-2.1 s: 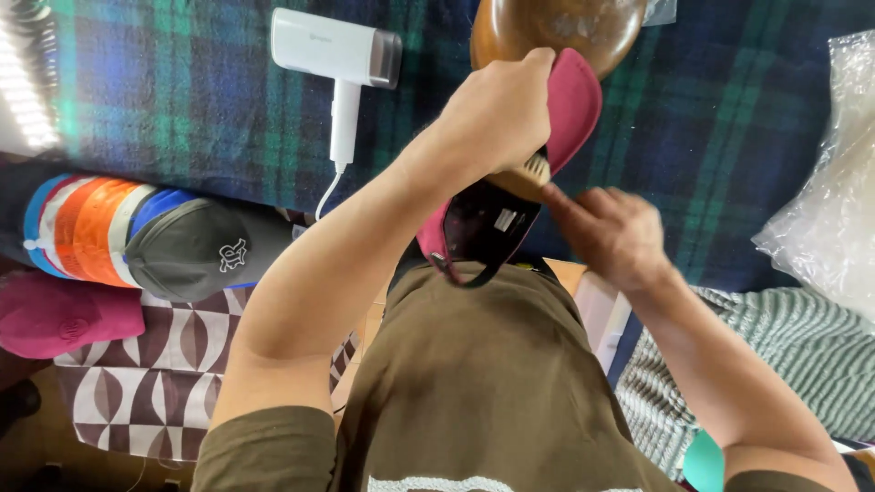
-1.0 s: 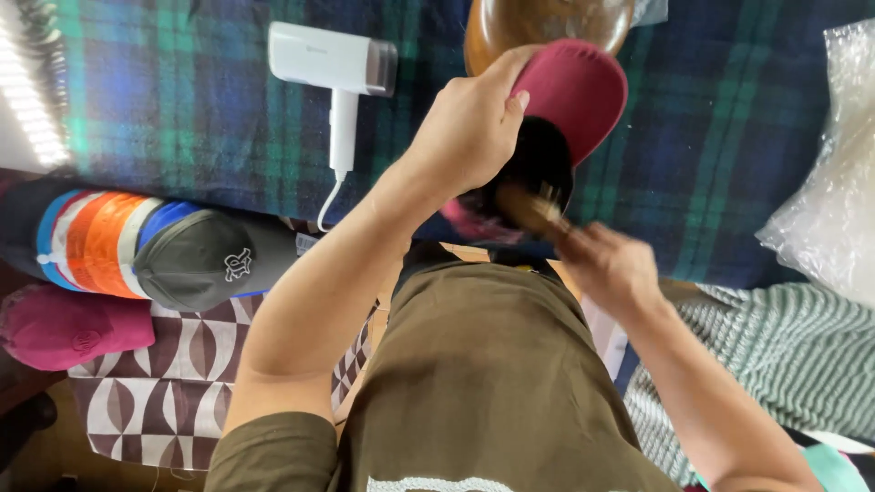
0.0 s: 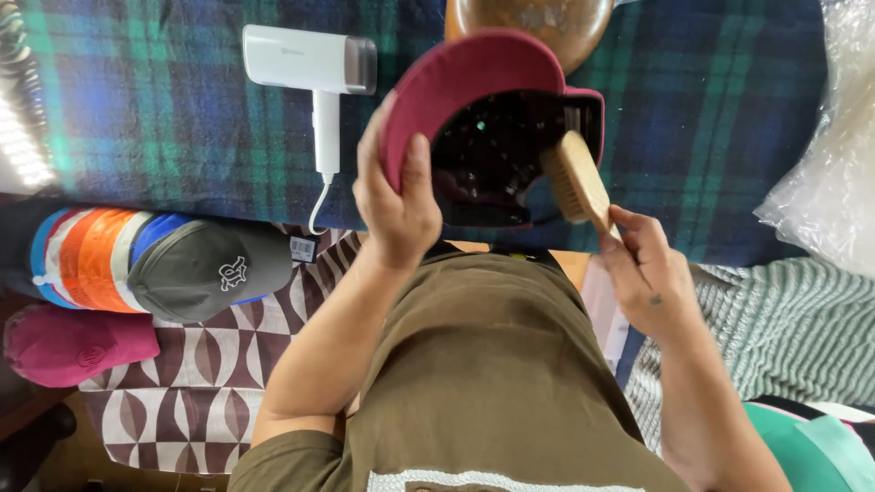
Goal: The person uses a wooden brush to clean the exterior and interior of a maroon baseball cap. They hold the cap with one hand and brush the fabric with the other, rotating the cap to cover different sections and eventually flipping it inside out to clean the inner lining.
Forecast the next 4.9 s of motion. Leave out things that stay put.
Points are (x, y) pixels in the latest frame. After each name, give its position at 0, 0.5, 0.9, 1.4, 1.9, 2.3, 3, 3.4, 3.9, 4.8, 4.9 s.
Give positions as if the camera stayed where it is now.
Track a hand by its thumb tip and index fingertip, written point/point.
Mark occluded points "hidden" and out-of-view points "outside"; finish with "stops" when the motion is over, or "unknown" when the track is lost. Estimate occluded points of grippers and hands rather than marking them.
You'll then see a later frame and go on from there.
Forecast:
maroon baseball cap: (495, 127) (503, 147) (507, 145) (492, 143) (510, 144) (520, 121) (518, 141) (491, 156) (514, 171) (500, 189) (502, 182)
wooden brush: (585, 189) (488, 203) (490, 195) (547, 179) (482, 198) (516, 212) (473, 256) (612, 128) (626, 74) (566, 156) (518, 184)
left hand: (414, 145)/(385, 106) (440, 165)/(413, 137) (440, 168)/(410, 138) (430, 170)/(398, 139) (450, 177)/(420, 144) (482, 89)/(476, 14) (492, 86)/(499, 16) (419, 164)/(387, 142) (456, 194)/(450, 181) (449, 212)/(444, 185) (454, 205)/(450, 178)
right hand: (611, 242)/(614, 215) (499, 258)/(508, 236) (508, 243)/(512, 216) (558, 233)/(557, 219) (500, 238)/(496, 222) (555, 246)/(546, 219) (515, 280)/(498, 252) (582, 191)/(606, 180) (613, 130)/(644, 137) (573, 187)/(592, 194) (540, 225)/(551, 223)

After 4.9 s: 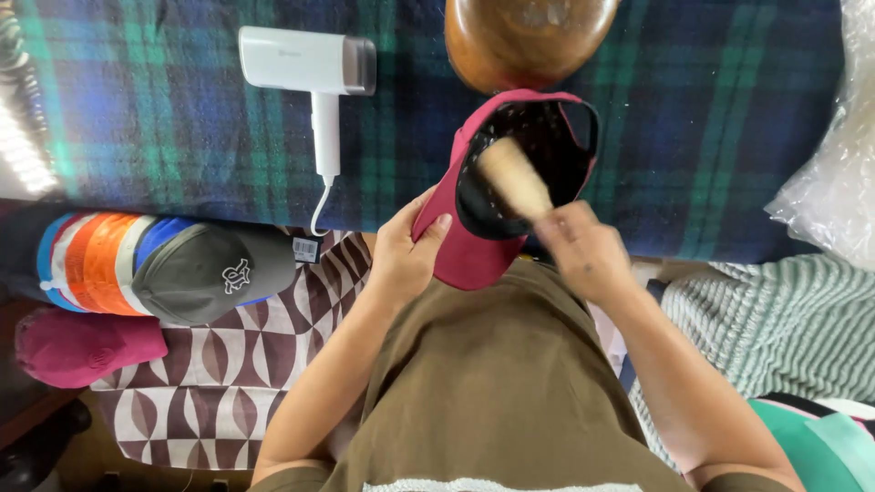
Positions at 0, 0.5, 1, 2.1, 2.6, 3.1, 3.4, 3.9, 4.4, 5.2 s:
maroon baseball cap: (503, 186) (495, 197) (498, 204) (498, 200) (521, 138) (529, 137) (536, 138) (526, 102) (543, 108) (531, 142)
wooden brush: (521, 184) (548, 185) (500, 201) (592, 70) (681, 74) (477, 237) (486, 240) (520, 164) (525, 188) (494, 233)
left hand: (455, 211)/(450, 182) (441, 217)/(436, 189) (455, 220)/(448, 188) (477, 145)/(479, 146) (474, 108)/(483, 104) (497, 96)/(510, 69) (502, 98)/(512, 71) (472, 105)/(478, 71) (492, 85)/(499, 60) (502, 109)/(511, 79)
right hand: (543, 226)/(554, 224) (575, 218)/(578, 222) (523, 231)/(532, 224) (555, 154)/(565, 132) (596, 140)/(623, 146) (512, 264)/(516, 250) (523, 269)/(522, 246) (534, 219)/(545, 195) (548, 226)/(539, 200) (528, 266)/(533, 256)

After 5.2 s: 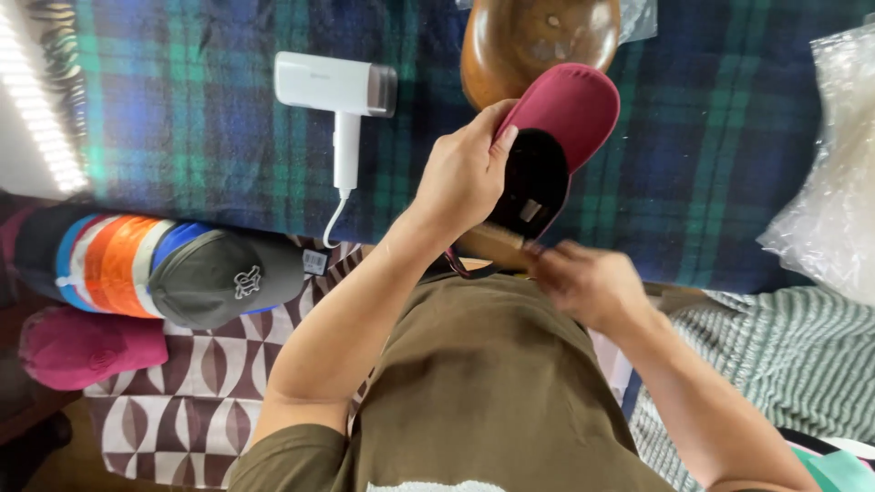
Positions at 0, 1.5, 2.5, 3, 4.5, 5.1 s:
maroon baseball cap: (539, 157) (533, 158) (494, 167) (512, 175) (537, 205) (524, 224)
wooden brush: (500, 245) (543, 177) (554, 196) (537, 217) (529, 233) (568, 186)
left hand: (514, 126)/(522, 102) (487, 144)/(481, 121) (439, 182)/(436, 168) (458, 184)/(451, 171) (469, 233)/(465, 213) (469, 264)/(494, 255)
right hand: (532, 277)/(537, 268) (569, 217)/(569, 186) (560, 245)/(570, 227) (555, 257)/(565, 236) (542, 268)/(569, 272) (587, 232)/(595, 231)

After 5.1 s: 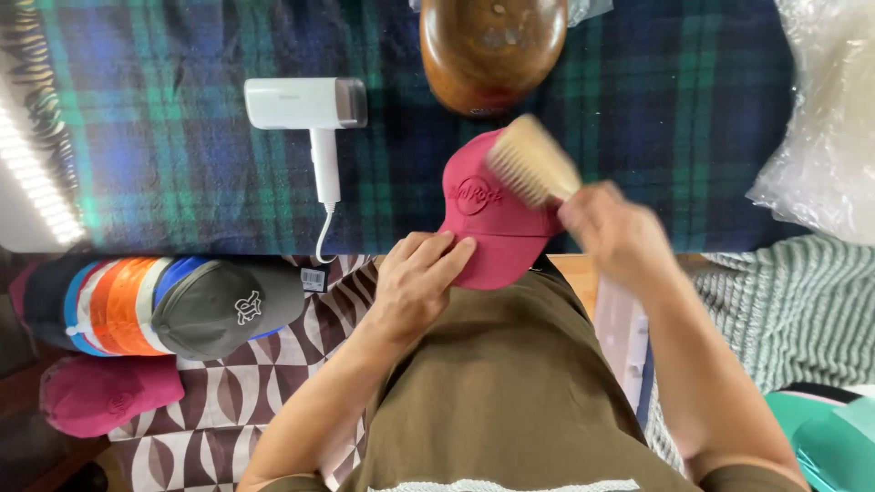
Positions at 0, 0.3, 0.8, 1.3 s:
maroon baseball cap: (498, 209) (498, 205) (529, 220) (480, 200)
wooden brush: (540, 167) (589, 155) (612, 158) (587, 146)
left hand: (449, 256)/(472, 244) (447, 286)/(470, 260) (444, 227)/(428, 211) (433, 208)/(435, 188)
right hand: (565, 210)/(573, 208) (578, 201)/(582, 216) (569, 223)/(577, 203) (604, 192)/(603, 208)

